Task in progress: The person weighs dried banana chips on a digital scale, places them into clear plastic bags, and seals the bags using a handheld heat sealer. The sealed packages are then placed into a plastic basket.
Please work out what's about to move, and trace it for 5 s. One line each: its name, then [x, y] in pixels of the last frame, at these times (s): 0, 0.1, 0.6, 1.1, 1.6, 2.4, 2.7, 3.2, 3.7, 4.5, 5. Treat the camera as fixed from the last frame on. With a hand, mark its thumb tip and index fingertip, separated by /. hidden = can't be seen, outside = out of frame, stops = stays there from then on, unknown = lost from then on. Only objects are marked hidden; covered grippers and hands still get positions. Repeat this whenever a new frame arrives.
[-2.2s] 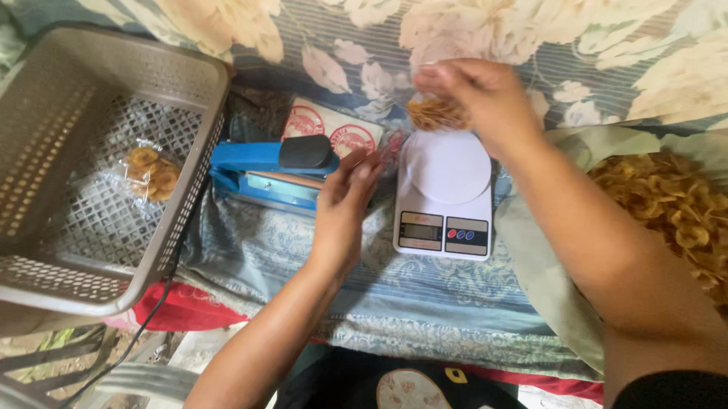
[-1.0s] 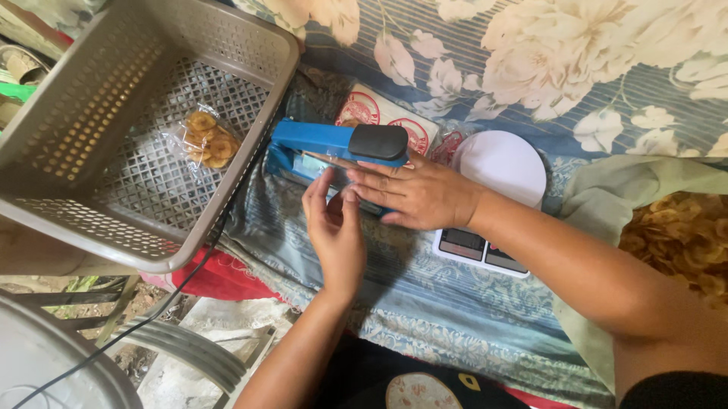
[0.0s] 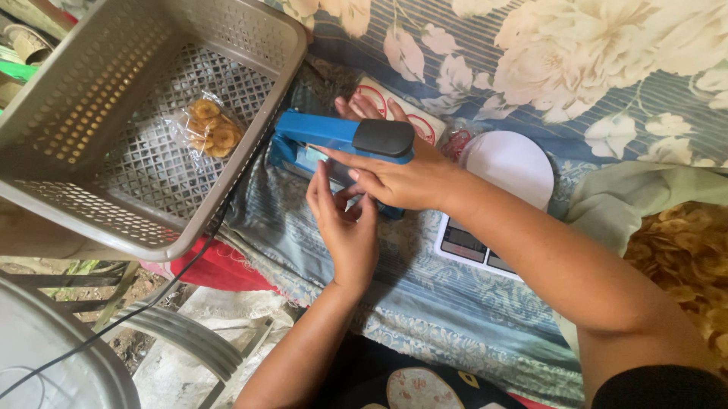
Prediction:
clear bag of banana chips: hidden hidden hidden [344, 118] hidden hidden [353, 126] [360, 130] [360, 127] [361, 127] [349, 122]
right hand: [356, 177]/[323, 148] [352, 181]/[319, 153] [355, 173]/[321, 147] [370, 186]/[343, 153] [357, 179]/[328, 151] [452, 95]/[419, 59] [397, 177]/[378, 139] [405, 193]/[389, 160] [406, 187]/[388, 156] [409, 190]/[388, 156] [396, 168]/[371, 140]

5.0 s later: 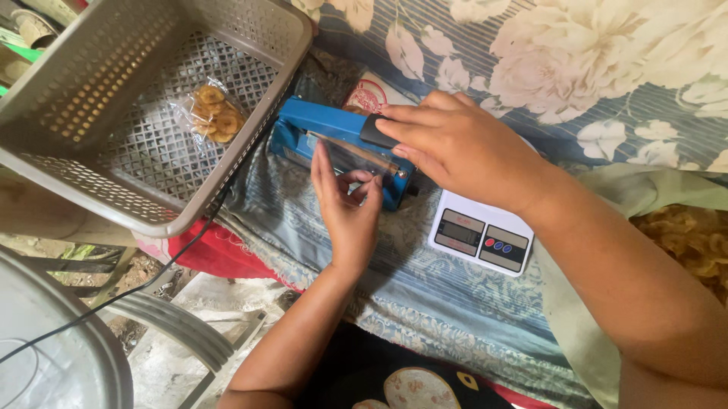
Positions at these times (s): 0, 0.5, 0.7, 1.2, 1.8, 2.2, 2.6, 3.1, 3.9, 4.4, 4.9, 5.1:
clear bag of banana chips: [357, 112] [356, 113] [360, 119] [360, 118] [363, 121] [363, 124] [365, 124] [366, 120] [492, 177] [561, 157] stops
left hand: [375, 181]/[319, 141] [374, 178]/[316, 140] [376, 178]/[319, 140] [374, 178]/[315, 142] [365, 177]/[310, 148] [353, 168]/[356, 177] [356, 166]/[360, 175] [359, 164]/[362, 175] [507, 142]/[506, 156] [562, 147]/[572, 114] [556, 146]/[569, 119] [553, 137]/[567, 113]
right hand: [403, 158]/[381, 128] [404, 164]/[384, 133] [403, 172]/[384, 140] [404, 174]/[386, 140] [408, 183]/[391, 153] [408, 187]/[394, 157] [410, 188]/[395, 158] [410, 186]/[393, 154] [474, 191]/[462, 141] [577, 151]/[560, 130] stops

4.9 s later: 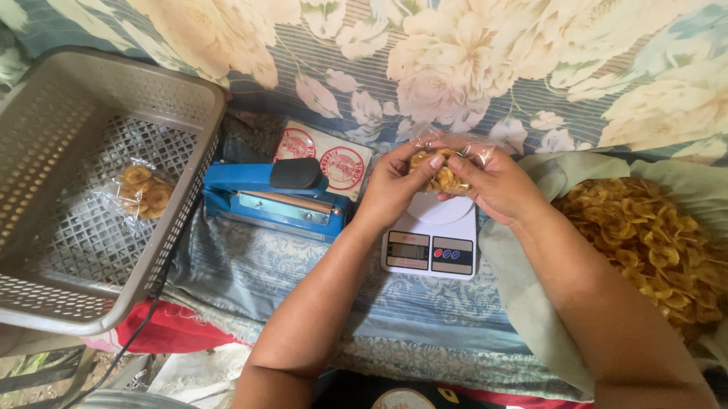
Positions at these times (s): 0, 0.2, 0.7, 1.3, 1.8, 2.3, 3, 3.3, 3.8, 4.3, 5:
clear bag of banana chips: [445, 168] [447, 167] [437, 167] hidden hidden hidden hidden [271, 208] [267, 174] stops
left hand: [438, 161]/[443, 136] [432, 155]/[439, 132] [411, 153]/[406, 135] [252, 238]/[249, 216] [264, 225]/[249, 207] [276, 228]/[235, 209] [279, 225]/[234, 204] [282, 225]/[234, 204] [284, 225]/[233, 202] [285, 227]/[233, 203] [252, 222]/[274, 227]
right hand: [454, 160]/[437, 148] [457, 158]/[438, 147] [462, 125]/[446, 125] [279, 227]/[253, 220] [296, 255]/[259, 220] [271, 214]/[234, 196] [282, 215]/[249, 191] [327, 170]/[283, 145] [319, 218]/[296, 197] [320, 218]/[293, 198] [320, 224]/[297, 208]

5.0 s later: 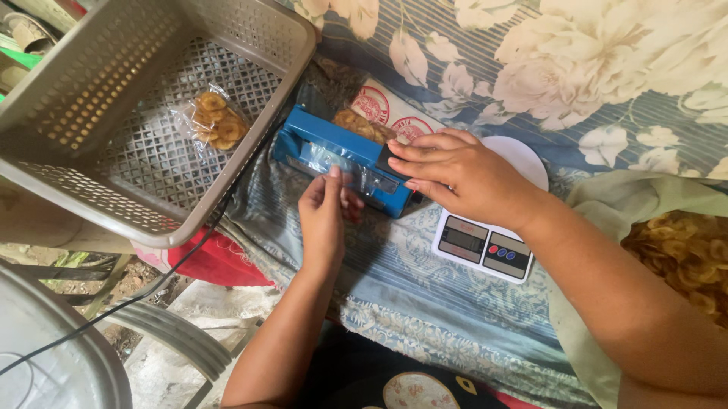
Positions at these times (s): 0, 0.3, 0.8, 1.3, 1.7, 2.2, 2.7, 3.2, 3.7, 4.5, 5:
clear bag of banana chips: [362, 127] [362, 125] [363, 126] [361, 126] [434, 170] [555, 170] [546, 174] [555, 156] [217, 66] stops
blue heat sealer: [344, 158] [344, 157] [344, 157] [348, 158] [351, 142] stops
clear plastic bag: hidden hidden hidden hidden hidden hidden hidden hidden [455, 141] [467, 129] [460, 129]
left hand: [333, 170]/[350, 180] [348, 172]/[361, 186] [348, 169]/[361, 183] [347, 165]/[355, 178] [424, 162]/[434, 167] [538, 151]/[535, 111] [536, 166]/[546, 140] [532, 149]/[549, 135] outside [459, 162]/[462, 143] [452, 162]/[461, 141]
right hand: [411, 190]/[392, 166] [413, 191]/[392, 166] [414, 192]/[394, 165] [408, 182]/[390, 159] [453, 196]/[461, 121] [552, 167]/[536, 145] [548, 171]/[533, 152] [552, 184]/[542, 166] [448, 150]/[465, 150] [469, 145]/[456, 147] [454, 142]/[457, 142]

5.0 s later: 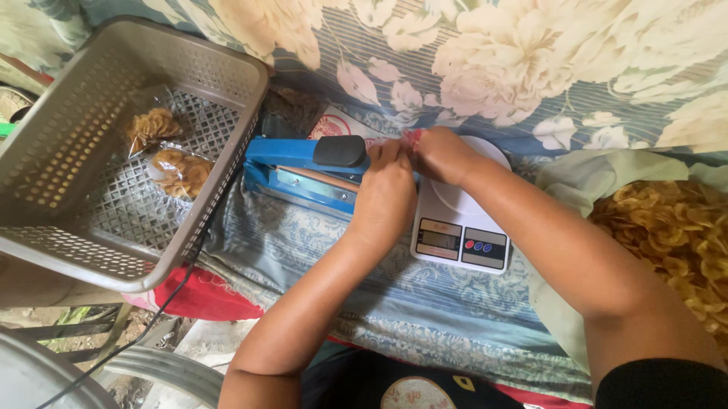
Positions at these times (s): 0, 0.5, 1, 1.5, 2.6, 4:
clear plastic bag: [409, 142] [437, 134] [635, 59] [608, 97] [578, 167] [593, 181]
left hand: [401, 178]/[405, 157] [394, 168]/[399, 127] [517, 132]/[506, 91] [532, 118]/[543, 115] [565, 141]/[569, 136] [603, 180]/[616, 171]
right hand: [406, 156]/[410, 154] [442, 147]/[426, 144] [658, 89]/[656, 88] [673, 119]/[675, 118] [605, 160]/[608, 140] [634, 177]/[626, 152]

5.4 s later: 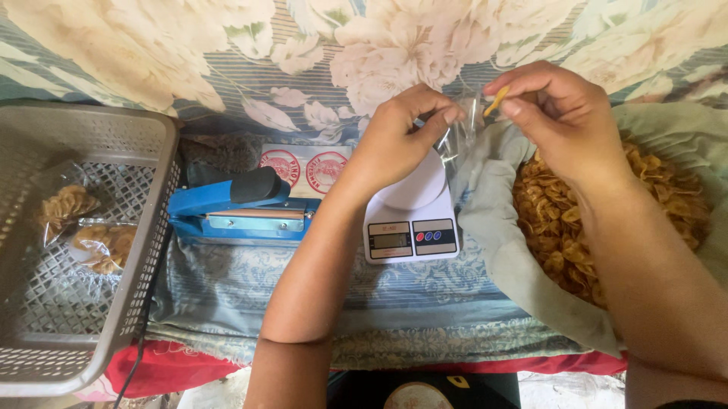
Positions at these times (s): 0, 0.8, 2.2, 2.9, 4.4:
clear plastic bag: [460, 128] [439, 127] [427, 146] [425, 152] [427, 133]
banana chip: [496, 101] [438, 133] hidden [421, 165] hidden
left hand: [454, 117]/[457, 112] [427, 120]/[432, 115] [421, 142]/[430, 125] [428, 133]/[434, 122] [406, 125]/[428, 114]
right hand: [508, 105]/[505, 96] [476, 100]/[473, 88] [438, 125]/[425, 116] [461, 106]/[451, 91] [553, 185]/[535, 177]

